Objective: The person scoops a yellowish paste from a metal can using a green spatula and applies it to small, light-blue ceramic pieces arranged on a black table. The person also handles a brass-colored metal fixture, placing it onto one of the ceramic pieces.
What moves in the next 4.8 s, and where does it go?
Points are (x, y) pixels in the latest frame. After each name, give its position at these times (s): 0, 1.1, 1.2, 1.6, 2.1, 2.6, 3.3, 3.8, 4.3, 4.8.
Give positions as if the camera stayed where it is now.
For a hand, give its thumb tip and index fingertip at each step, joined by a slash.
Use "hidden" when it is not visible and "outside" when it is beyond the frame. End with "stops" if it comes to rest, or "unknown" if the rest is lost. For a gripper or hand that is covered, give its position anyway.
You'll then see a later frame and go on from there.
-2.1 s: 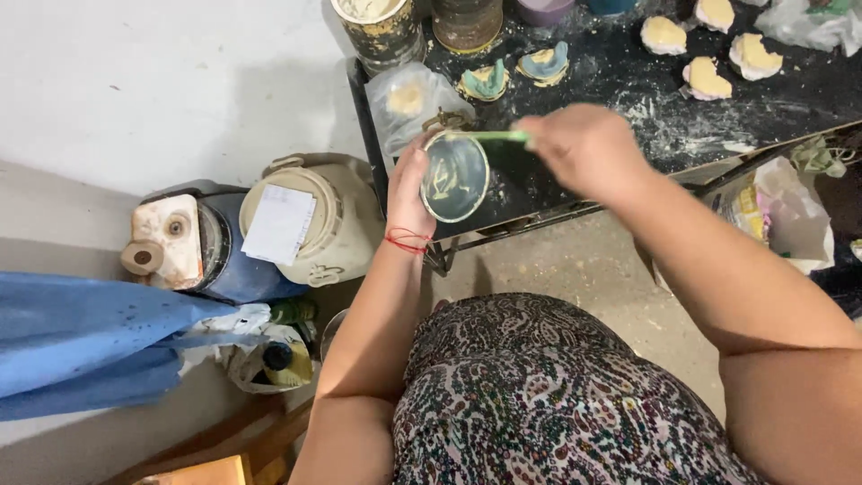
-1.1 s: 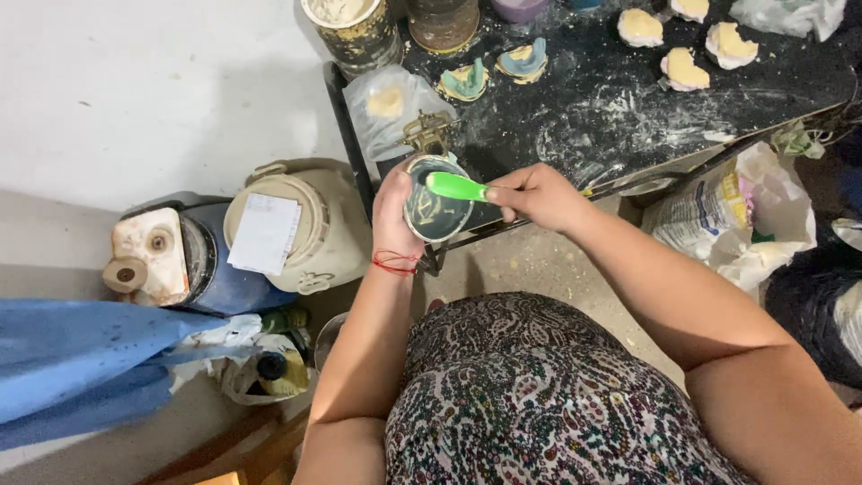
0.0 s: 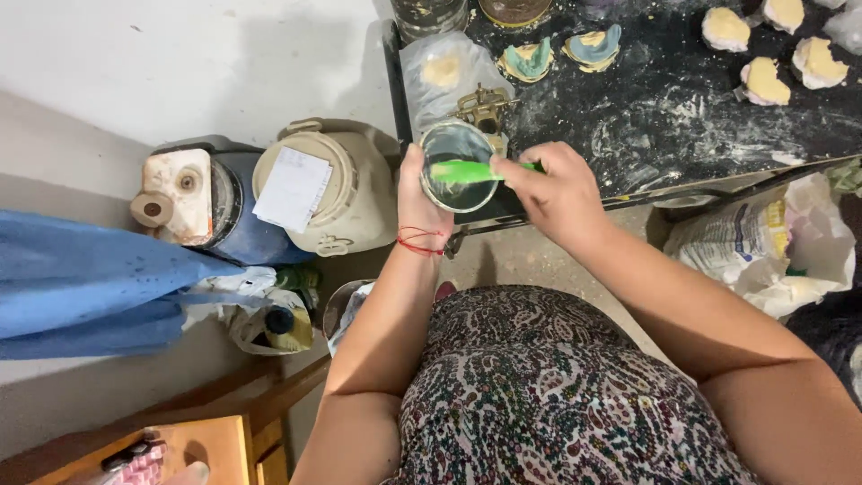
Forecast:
small grey-blue mixing bowl: (459, 167) (410, 196) (413, 208) (414, 222) (413, 218) (406, 203) (483, 179) (540, 173) (538, 172) (560, 151)
green plastic spatula: (485, 171) (521, 139) (526, 141) (533, 136) (542, 144) (563, 128) (676, 16) (669, 41) (660, 96) (640, 151)
left hand: (420, 139)/(438, 132) (368, 183)/(383, 169) (373, 200)/(385, 183) (370, 214)/(385, 195) (369, 206)/(385, 187) (367, 184)/(389, 171) (437, 166)/(463, 154) (496, 165)/(511, 153) (493, 156)/(511, 150) (530, 122)/(548, 127)
right hand: (516, 172)/(496, 162) (533, 151)/(527, 135) (541, 147)/(534, 132) (549, 145)/(542, 132) (557, 153)/(552, 140) (574, 145)/(573, 126) (699, 17)/(690, 10) (689, 42)/(681, 35) (674, 110)/(676, 92) (654, 166)/(652, 152)

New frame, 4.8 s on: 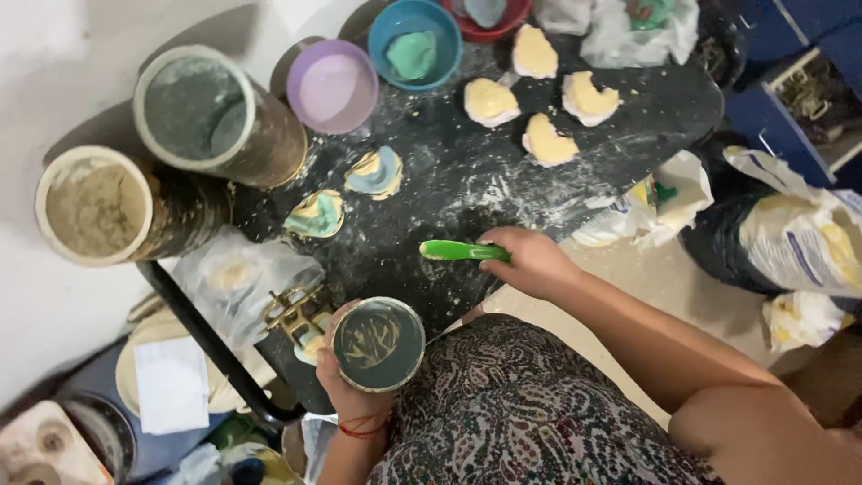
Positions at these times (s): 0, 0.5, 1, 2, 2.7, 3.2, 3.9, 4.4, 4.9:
small grey-blue mixing bowl: (379, 344) (378, 349) (375, 355) (350, 375) (331, 388) (328, 390) (329, 394) (328, 338) (291, 359)
green plastic spatula: (467, 251) (467, 257) (463, 262) (425, 130) (386, 121) (395, 126) (383, 140) (347, 308) (363, 234)
left hand: (326, 347)/(358, 309) (327, 356)/(355, 316) (317, 365)/(338, 321) (289, 396)/(324, 342) (272, 410)/(304, 356) (271, 410)/(305, 352) (270, 415)/(307, 356) (268, 338)/(294, 305) (236, 366)/(247, 335)
right hand: (486, 265)/(479, 245) (486, 270)/(481, 249) (483, 270)/(476, 250) (444, 121)/(434, 118) (419, 107)/(416, 113) (431, 118)/(426, 116) (394, 126)/(401, 131) (371, 291)/(355, 295) (387, 217)/(374, 223)

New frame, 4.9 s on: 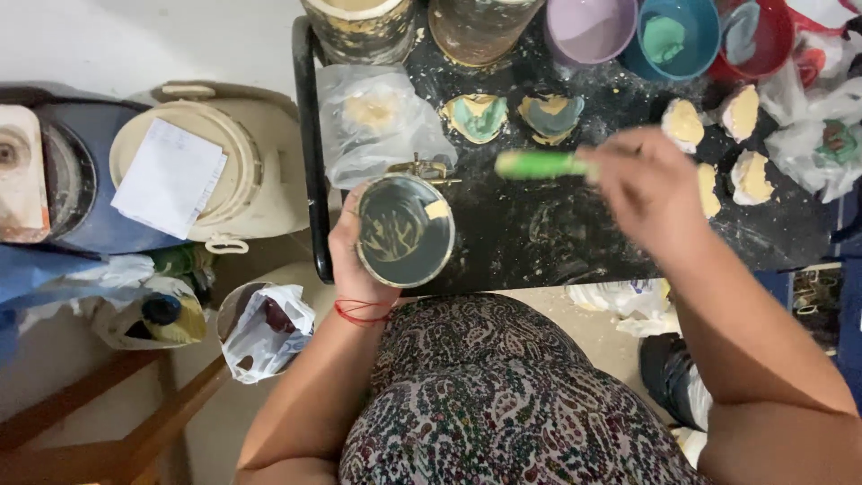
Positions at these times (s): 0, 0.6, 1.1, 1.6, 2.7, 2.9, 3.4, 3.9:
small grey-blue mixing bowl: (404, 230) (376, 259) (384, 260) (390, 261) (391, 262) (397, 236) (420, 208) (384, 258)
green plastic spatula: (559, 164) (535, 77) (526, 77) (515, 79) (517, 65) (522, 90) (518, 184) (490, 77)
left hand: (355, 203)/(377, 183) (315, 250)/(356, 214) (326, 251)/(368, 217) (336, 252)/(377, 217) (334, 247)/(370, 217) (377, 220)/(383, 193) (365, 177)/(392, 162) (336, 248)/(360, 215)
right hand: (594, 164)/(583, 161) (558, 67)/(569, 80) (551, 67)/(564, 83) (535, 63)/(548, 70) (534, 54)/(533, 53) (535, 92)/(534, 103) (561, 175)/(538, 181) (546, 97)/(514, 74)

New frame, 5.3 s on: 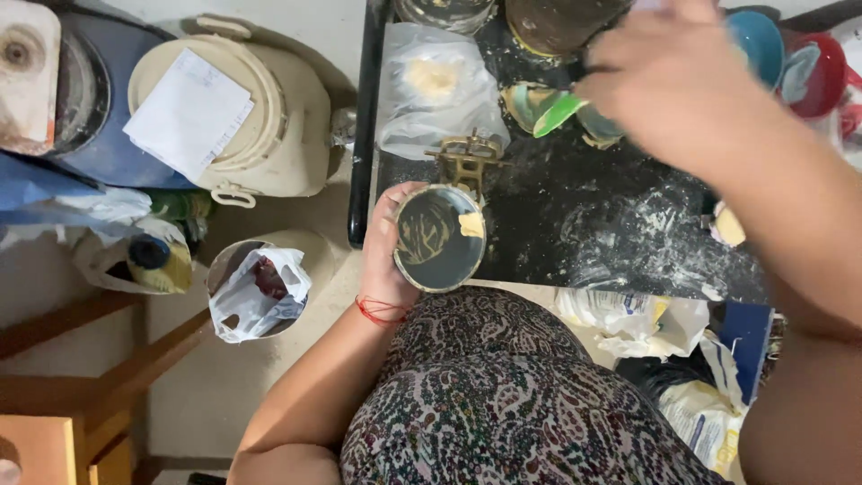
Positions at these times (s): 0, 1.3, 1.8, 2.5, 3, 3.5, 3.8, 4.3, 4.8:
small grey-blue mixing bowl: (439, 238) (437, 246) (445, 243) (455, 234) (476, 217) (454, 222) (459, 228) (462, 214) (453, 201)
green plastic spatula: (566, 106) (515, 144) (532, 157) (606, 150) (580, 231) (573, 117) (568, 141) (573, 186) (589, 194)
left hand: (387, 223)/(418, 190) (383, 211)/(425, 189) (395, 205)/(434, 186) (441, 196)/(460, 188) (440, 177)/(460, 166) (406, 184)/(432, 167) (414, 184)/(442, 171) (428, 170)/(449, 165) (416, 160)/(432, 157)
right hand: (606, 111)/(583, 95) (518, 168)/(518, 143) (540, 188)/(538, 164) (625, 175)/(612, 153) (607, 236)/(594, 254) (575, 154)/(586, 122) (574, 170)/(572, 153) (590, 215)/(583, 185) (629, 212)/(606, 196)

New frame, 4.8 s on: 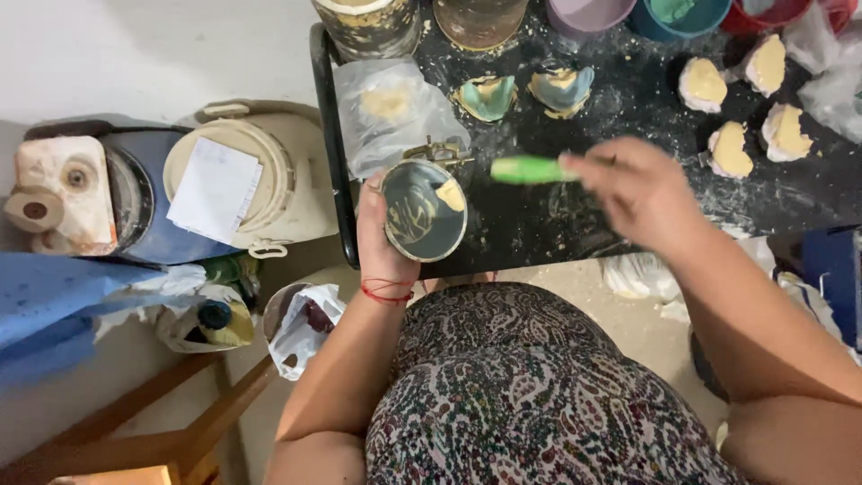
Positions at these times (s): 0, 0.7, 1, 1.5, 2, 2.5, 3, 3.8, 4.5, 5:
small grey-blue mixing bowl: (423, 210) (423, 244) (428, 242) (447, 222) (427, 232) (418, 248) (417, 244) (466, 285) (416, 345) (379, 319)
green plastic spatula: (550, 170) (504, 83) (511, 98) (520, 204) (563, 123) (504, 84) (515, 88) (493, 237) (466, 369) (464, 327)
left hand: (378, 183)/(393, 176) (377, 232)/(397, 207) (381, 229)/(406, 204) (389, 194)/(421, 175) (387, 217)/(418, 200) (369, 228)/(396, 206) (374, 218)/(395, 205) (461, 279)/(469, 229) (381, 337)/(384, 312) (354, 307)/(356, 282)
right hand: (595, 176)/(564, 167) (549, 91)/(527, 72) (562, 102)/(534, 87) (578, 202)/(535, 193) (593, 134)/(582, 113) (542, 115)/(531, 86) (557, 103)/(529, 96) (559, 233)/(512, 223) (495, 394)/(474, 367) (501, 313)/(464, 320)

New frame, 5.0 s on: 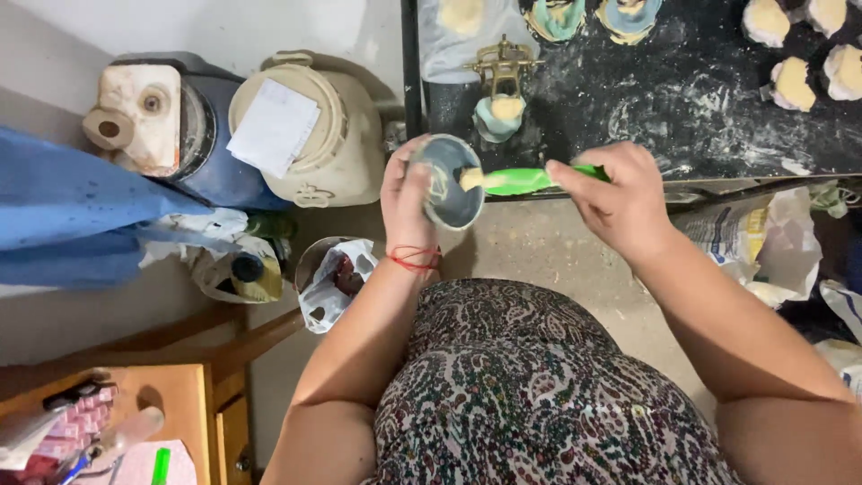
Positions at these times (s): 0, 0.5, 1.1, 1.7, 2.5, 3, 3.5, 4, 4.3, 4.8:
small grey-blue mixing bowl: (447, 182) (457, 155) (440, 202) (440, 213) (426, 219) (422, 219) stops
green plastic spatula: (536, 178) (481, 211) (543, 110) (561, 99) (540, 102) (533, 98) (519, 83) (500, 79) (502, 77) (542, 75)
left hand: (428, 161)/(429, 144) (450, 175)/(449, 125) (396, 186)/(427, 173) (396, 195)/(425, 183) (382, 206)/(410, 187) (376, 212)/(410, 186) stops
right hand: (574, 166)/(540, 163) (502, 217)/(483, 210) (564, 117)/(555, 106) (589, 110)/(575, 95) (556, 95)/(550, 96) (557, 86)/(536, 94) (531, 70)/(519, 79) (506, 62)/(497, 74) (517, 89)/(502, 62) (573, 52)/(547, 75)

